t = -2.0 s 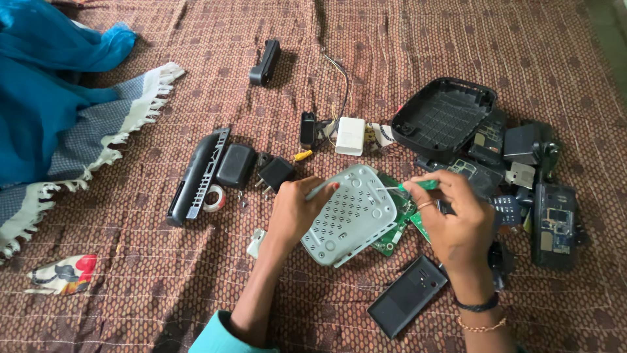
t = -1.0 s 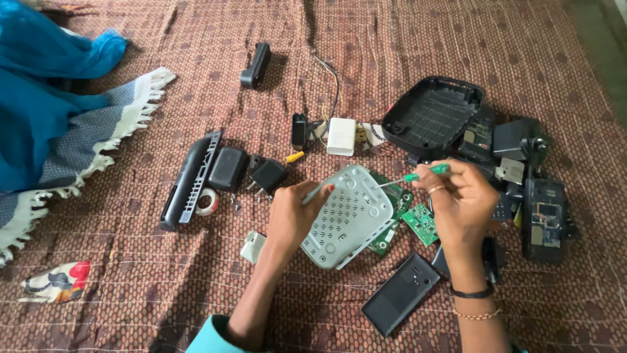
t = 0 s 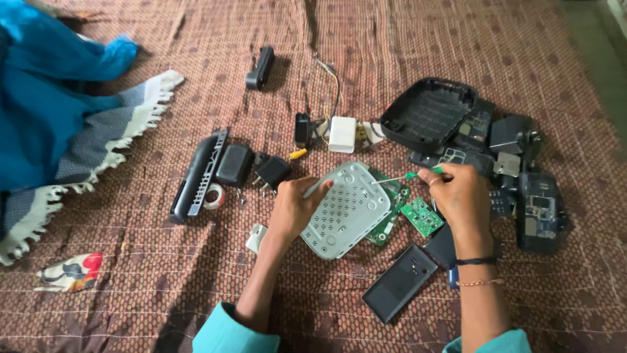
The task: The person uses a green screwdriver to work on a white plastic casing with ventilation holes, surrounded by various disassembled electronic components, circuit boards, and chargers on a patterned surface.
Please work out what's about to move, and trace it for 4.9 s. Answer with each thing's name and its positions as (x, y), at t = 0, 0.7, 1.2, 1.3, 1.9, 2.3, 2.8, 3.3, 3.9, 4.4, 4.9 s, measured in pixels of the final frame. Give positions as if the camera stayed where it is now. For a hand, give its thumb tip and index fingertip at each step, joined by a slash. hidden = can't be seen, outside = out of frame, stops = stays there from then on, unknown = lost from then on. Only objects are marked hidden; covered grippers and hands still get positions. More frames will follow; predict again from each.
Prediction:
white vented plastic casing: (343, 210) (345, 186) (347, 187) (347, 186) (346, 188) (346, 189) (342, 192) (345, 192) (348, 190) (354, 191) (346, 192)
green screwdriver: (411, 176) (422, 159) (409, 165) (411, 165) (415, 162) (410, 164) (416, 159) (414, 167) (368, 182) (348, 179) (373, 181)
left hand: (329, 183)/(327, 186) (331, 186)/(324, 177) (336, 187)/(334, 164) (336, 188)/(333, 166) (334, 188)/(332, 165) (334, 188)/(333, 167) (329, 191)/(332, 172) (334, 189)/(333, 166) (336, 190)/(337, 170) (337, 204)/(335, 162) (337, 194)/(334, 164)
right hand: (421, 172)/(434, 176) (439, 166)/(443, 156) (421, 173)/(430, 163) (424, 172)/(431, 161) (432, 172)/(436, 159) (426, 173)/(430, 161) (437, 158)/(431, 157) (432, 171)/(435, 159) (364, 192)/(361, 183) (347, 200)/(339, 177) (370, 186)/(375, 175)

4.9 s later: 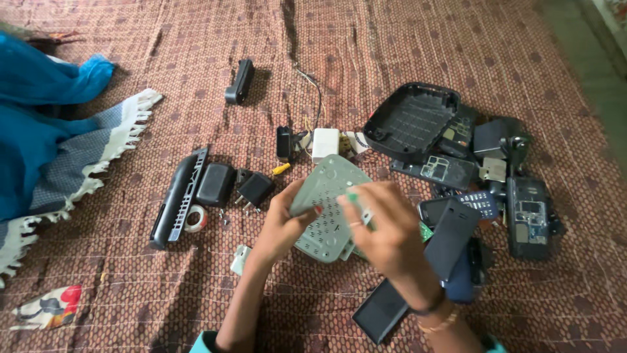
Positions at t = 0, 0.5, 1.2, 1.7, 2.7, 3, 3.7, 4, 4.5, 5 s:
white vented plastic casing: (331, 208) (332, 204) (332, 205) (333, 206) (341, 226) stops
green screwdriver: (352, 198) (378, 188) (377, 186) (372, 189) (363, 212) (359, 215) (375, 208) (377, 212) (371, 214) (362, 216)
left hand: (322, 210)/(318, 180) (322, 206)/(315, 176) (322, 207)/(318, 178) (321, 208)/(318, 178) (326, 210)/(327, 193) (325, 212)/(329, 196) (325, 207)/(328, 191) (327, 206)/(326, 191) (325, 206)/(325, 192) (325, 205)/(328, 196)
right hand: (349, 202)/(353, 192) (389, 184)/(398, 174) (386, 186)/(392, 173) (379, 190)/(382, 179) (366, 213)/(372, 197) (361, 217)/(368, 203) (384, 204)/(387, 189) (384, 210)/(384, 198) (376, 213)/(377, 202) (366, 219)/(366, 206)

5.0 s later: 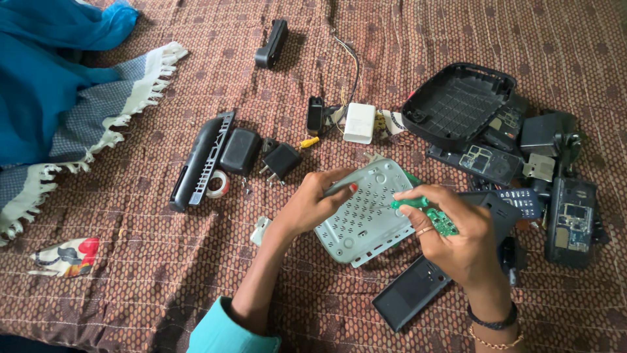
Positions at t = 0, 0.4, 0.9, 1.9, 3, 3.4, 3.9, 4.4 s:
green screwdriver: (400, 204) (400, 204) (400, 202) (409, 181) (371, 212) (384, 208) (377, 213) (373, 217)
left hand: (355, 187)/(356, 177) (354, 189)/(356, 175) (349, 178)/(342, 192) (351, 187)/(343, 198) (349, 182)/(341, 194) stops
right hand: (404, 207)/(406, 194) (402, 206)/(407, 191) (405, 202)/(410, 187) (418, 169)/(421, 158) (373, 215)/(379, 203) (389, 207)/(393, 194) (380, 214)/(386, 202) (375, 221)/(380, 207)

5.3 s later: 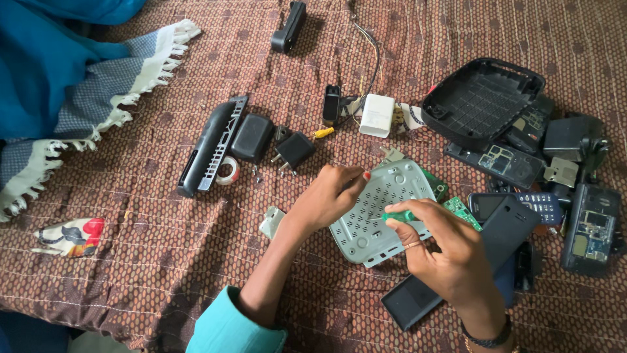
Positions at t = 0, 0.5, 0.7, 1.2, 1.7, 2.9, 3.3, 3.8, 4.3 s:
white vented plastic casing: (382, 211) (389, 227) (386, 225) (382, 211) (378, 212) (380, 211) (384, 217) (381, 215) (379, 213)
green screwdriver: (390, 217) (400, 194) (397, 194) (425, 188) (402, 205) (398, 200) (400, 191) (377, 214) (387, 215)
left hand: (366, 178)/(358, 187) (380, 191)/(366, 196) (377, 191)/(362, 197) (364, 177)/(345, 191) (360, 176)/(349, 187) (361, 178)/(351, 186) (370, 183)/(355, 191) (367, 181)/(359, 192) (366, 178)/(356, 190)
right hand: (391, 223)/(398, 206) (401, 182)/(406, 166) (402, 183)/(417, 162) (433, 187)/(436, 176) (407, 205)/(412, 189) (405, 196)/(417, 178) (405, 177)/(418, 162) (384, 217)/(390, 201) (389, 214)/(398, 201)

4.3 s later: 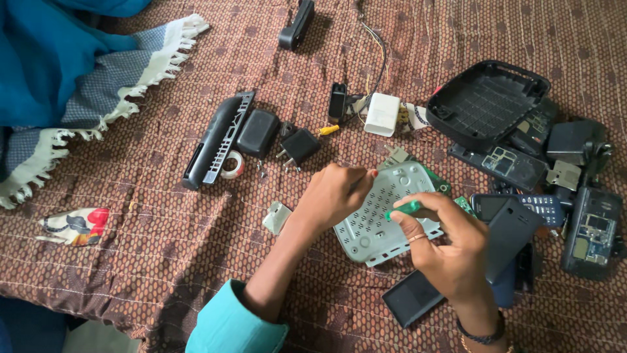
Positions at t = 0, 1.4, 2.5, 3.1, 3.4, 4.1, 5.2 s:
white vented plastic casing: (385, 212) (387, 217) (388, 221) (408, 222) (399, 207) (401, 205) (402, 199)
green screwdriver: (395, 213) (419, 187) (366, 211) (393, 187) (403, 197) (389, 201) (429, 179)
left hand: (373, 176)/(362, 188) (344, 196)/(348, 197) (362, 198)/(359, 198) (377, 188)/(363, 201) (371, 174)/(361, 187) (377, 176)/(361, 186) (371, 171)/(355, 184)
right hand: (397, 212)/(406, 199) (427, 177)/(438, 165) (369, 208)/(383, 192) (400, 179)/(402, 164) (409, 193)/(415, 158) (393, 203)/(405, 175) (443, 169)/(442, 160)

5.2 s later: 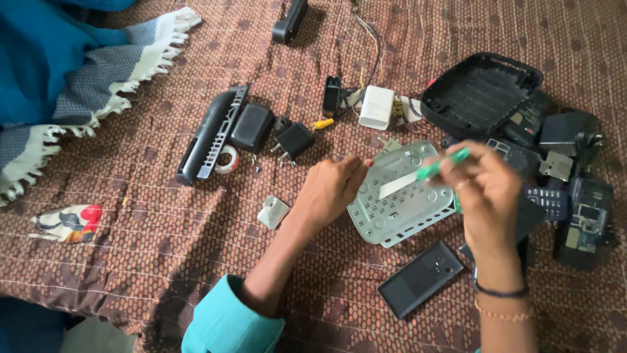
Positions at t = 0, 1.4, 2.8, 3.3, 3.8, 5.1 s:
white vented plastic casing: (400, 193) (398, 202) (392, 169) (389, 154) (455, 186) (406, 166)
green screwdriver: (426, 173) (390, 184) (515, 159) (496, 210) (523, 222) (511, 218)
left hand: (369, 166)/(354, 178) (373, 175)/(357, 180) (389, 143)/(387, 108) (381, 159)/(392, 153) (387, 218)/(434, 151) (389, 170)/(377, 139)
right hand: (441, 162)/(439, 153) (392, 175)/(398, 159) (555, 160)/(551, 158) (506, 161)/(471, 187) (505, 185)/(527, 183) (519, 162)/(504, 177)

